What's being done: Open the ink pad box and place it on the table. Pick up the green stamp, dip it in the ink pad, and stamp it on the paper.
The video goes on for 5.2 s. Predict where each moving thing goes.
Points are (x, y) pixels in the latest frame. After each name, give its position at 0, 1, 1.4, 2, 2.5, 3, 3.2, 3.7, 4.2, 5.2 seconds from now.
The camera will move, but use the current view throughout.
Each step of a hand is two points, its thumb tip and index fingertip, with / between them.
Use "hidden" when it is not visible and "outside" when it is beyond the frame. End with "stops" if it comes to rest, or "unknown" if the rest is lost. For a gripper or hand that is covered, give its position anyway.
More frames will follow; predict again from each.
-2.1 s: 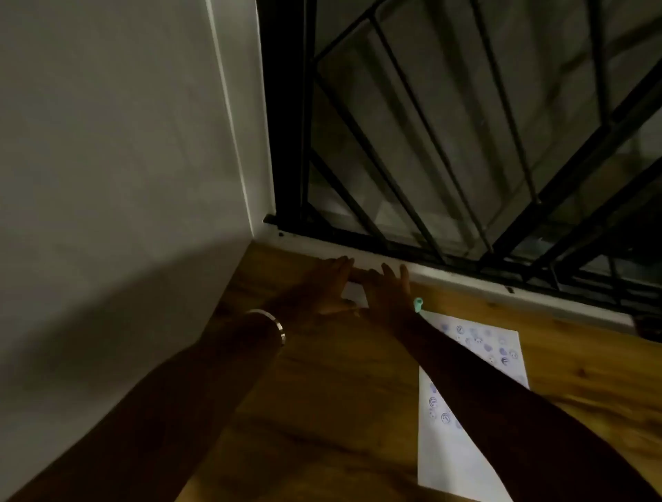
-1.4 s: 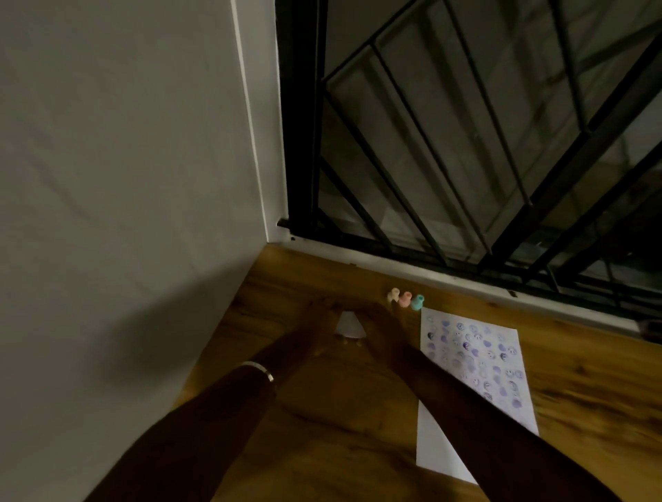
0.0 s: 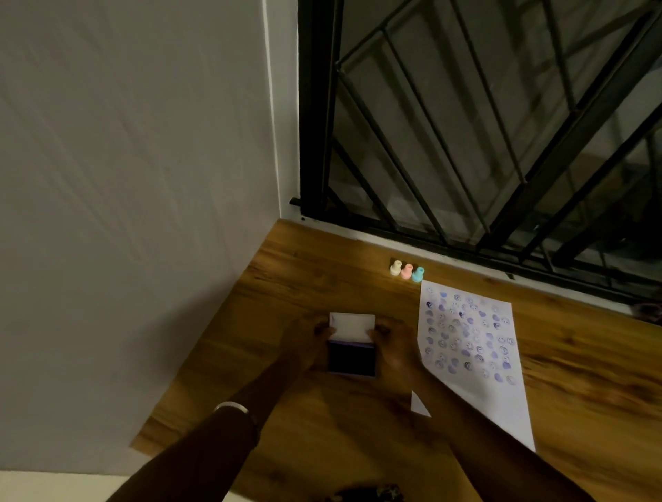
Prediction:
green stamp: (418, 274) (418, 274) (418, 274) (418, 275) (401, 299) (360, 343) (352, 348) (359, 353) (355, 355) (383, 352)
left hand: (333, 326)/(331, 321) (374, 298)/(374, 294) (396, 284)/(396, 278) (386, 285)/(387, 281) (389, 300)/(388, 282) (357, 345)/(360, 335) (349, 352)/(353, 346) (336, 369)/(325, 337) (342, 372)/(329, 344) (341, 374)/(330, 345)
right hand: (370, 329)/(365, 326) (425, 290)/(423, 291) (421, 276)/(427, 261) (415, 282)/(424, 264) (404, 294)/(406, 289) (353, 342)/(351, 337) (344, 349)/(341, 346) (354, 356)/(352, 346) (349, 357)/(350, 345) (376, 354)/(375, 347)

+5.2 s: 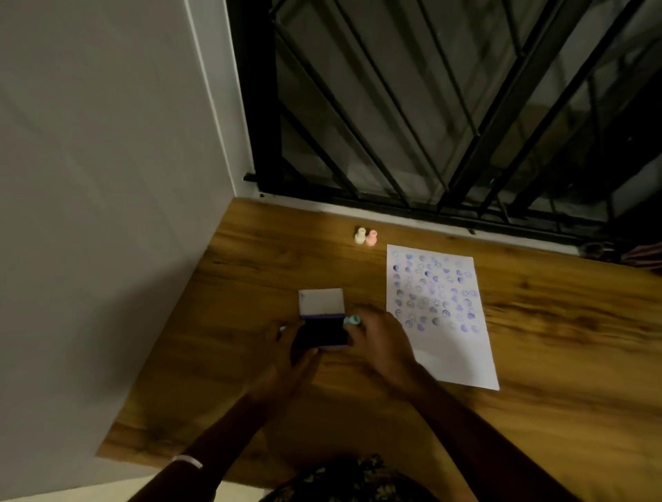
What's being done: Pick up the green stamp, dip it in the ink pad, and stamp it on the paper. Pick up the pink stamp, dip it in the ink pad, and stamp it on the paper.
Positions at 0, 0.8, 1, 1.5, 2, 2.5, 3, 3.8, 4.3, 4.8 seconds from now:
green stamp: (353, 320) (442, 333) (440, 329) (439, 327) (439, 327) (439, 327) (379, 333) (362, 313) (379, 263) (382, 244)
left hand: (314, 348)/(300, 321) (418, 368)/(408, 341) (418, 369)/(408, 342) (419, 364)/(409, 337) (421, 365)/(410, 336) (419, 356)/(412, 321) (365, 323)/(379, 327) (353, 301)/(365, 305) (328, 276)/(324, 264) (346, 267)/(332, 251)
right hand: (347, 323)/(345, 316) (436, 331)/(438, 323) (435, 329)/(437, 320) (430, 329)/(435, 322) (430, 329)/(433, 324) (431, 327)/(433, 325) (381, 334)/(373, 327) (367, 319)/(353, 305) (374, 266)/(378, 252) (381, 247)/(381, 231)

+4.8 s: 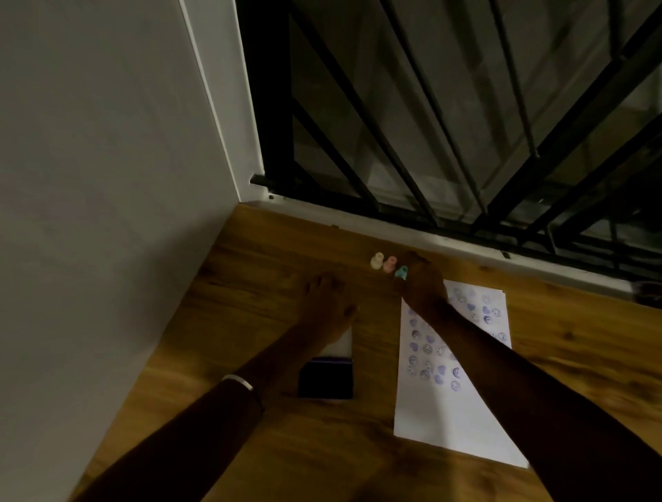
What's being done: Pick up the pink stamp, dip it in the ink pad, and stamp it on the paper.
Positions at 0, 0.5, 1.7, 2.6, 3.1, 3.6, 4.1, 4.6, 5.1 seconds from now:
ink pad box with white lid: (327, 368) (327, 368) (327, 368) (319, 357) (321, 356) (326, 364) stops
pink stamp: (390, 265) (391, 262) (343, 379) (319, 375) (320, 373) (379, 375) (483, 396) stops
left hand: (357, 304)/(343, 280) (359, 309)/(347, 278) (341, 379)/(341, 371) (322, 404)/(304, 367) (323, 405)/(304, 372) (334, 411)/(318, 381) (458, 445)/(445, 405) stops
right hand: (400, 278)/(403, 258) (395, 271)/(397, 257) (331, 379)/(331, 377) (317, 369)/(320, 368) (318, 369)/(320, 372) (374, 371)/(378, 381) (471, 393)/(481, 392) (476, 393)/(481, 390) (467, 392)/(479, 393)

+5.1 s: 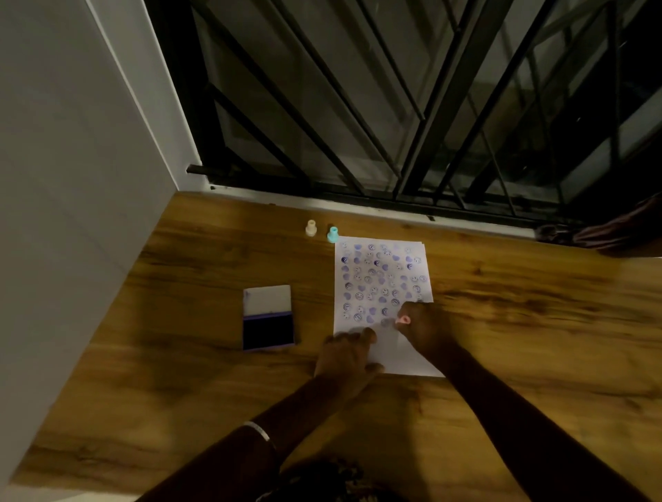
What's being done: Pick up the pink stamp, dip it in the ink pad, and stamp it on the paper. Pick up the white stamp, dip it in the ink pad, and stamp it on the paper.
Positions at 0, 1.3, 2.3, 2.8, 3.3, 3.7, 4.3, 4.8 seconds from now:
pink stamp: (403, 320) (313, 323) (312, 270) (313, 247) (319, 236) stops
white stamp: (311, 228) (311, 228) (311, 228) (311, 228) (308, 226) (285, 240) (275, 296) (276, 329)
left hand: (386, 364)/(374, 336) (304, 307)/(322, 318) (298, 246)/(299, 253) (310, 227)/(302, 212) (309, 223)/(305, 223) (292, 237)/(288, 237) (279, 295)/(279, 296) (231, 316)/(232, 319)
right hand: (393, 323)/(402, 322) (319, 327)/(309, 322) (312, 274)/(307, 273) (313, 247)/(313, 238) (318, 243)/(320, 229) (291, 250)/(294, 235) (267, 296)/(267, 295) (265, 335)/(268, 321)

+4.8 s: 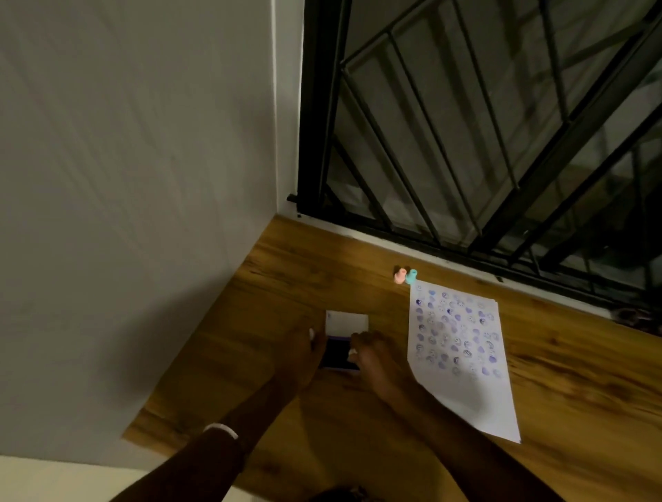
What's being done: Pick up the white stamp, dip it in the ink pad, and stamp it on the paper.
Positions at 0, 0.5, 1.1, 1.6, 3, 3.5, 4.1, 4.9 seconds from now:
white stamp: (353, 354) (350, 355) (419, 360) (493, 379) (487, 374) (398, 360) (392, 328) (384, 292)
left hand: (320, 332)/(318, 336) (329, 344)/(325, 348) (336, 345)/(331, 347) (443, 398)/(430, 382) (443, 406)/(430, 384) (392, 344)/(409, 358) (377, 317)/(386, 332) (332, 314)/(322, 303)
right hand: (347, 357)/(350, 344) (346, 372)/(351, 350) (410, 363)/(413, 354) (486, 380)/(489, 373) (487, 378)/(485, 367) (410, 372)/(399, 364) (375, 353)/(373, 344) (391, 291)/(381, 285)

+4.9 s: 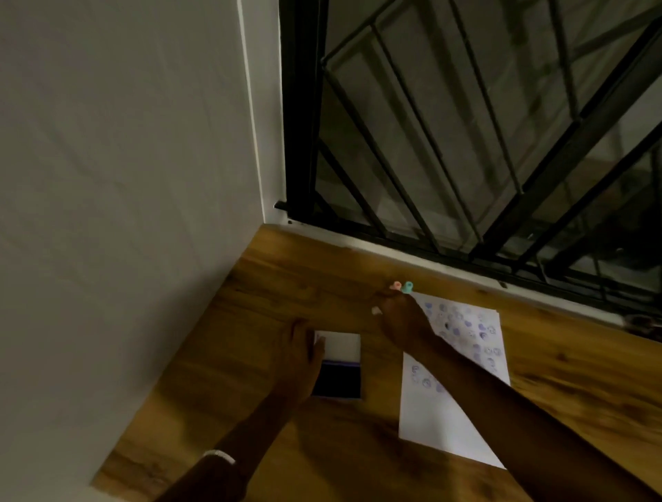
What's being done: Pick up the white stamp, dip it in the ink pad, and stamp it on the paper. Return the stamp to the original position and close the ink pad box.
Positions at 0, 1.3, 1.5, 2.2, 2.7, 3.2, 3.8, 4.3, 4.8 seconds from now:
ink pad box with white lid: (337, 364) (337, 364) (336, 365) (340, 371) (339, 389) (339, 386) (339, 378) (341, 357) (346, 299)
white stamp: (376, 311) (383, 288) stops
left hand: (320, 337)/(310, 324) (322, 340)/(313, 327) (312, 339)/(313, 331) (316, 347)/(318, 345) (310, 397)/(317, 388) (332, 397)/(327, 357) (325, 412)/(332, 394) (339, 403)/(334, 368) (347, 365)/(341, 303)
right hand: (384, 310)/(373, 303) (370, 338)/(365, 320) (365, 347)/(363, 341) (366, 359)/(365, 347) (370, 397)/(356, 385) (346, 403)/(349, 367) (351, 412)/(346, 388) (344, 409)/(350, 367) (341, 353)/(354, 304)

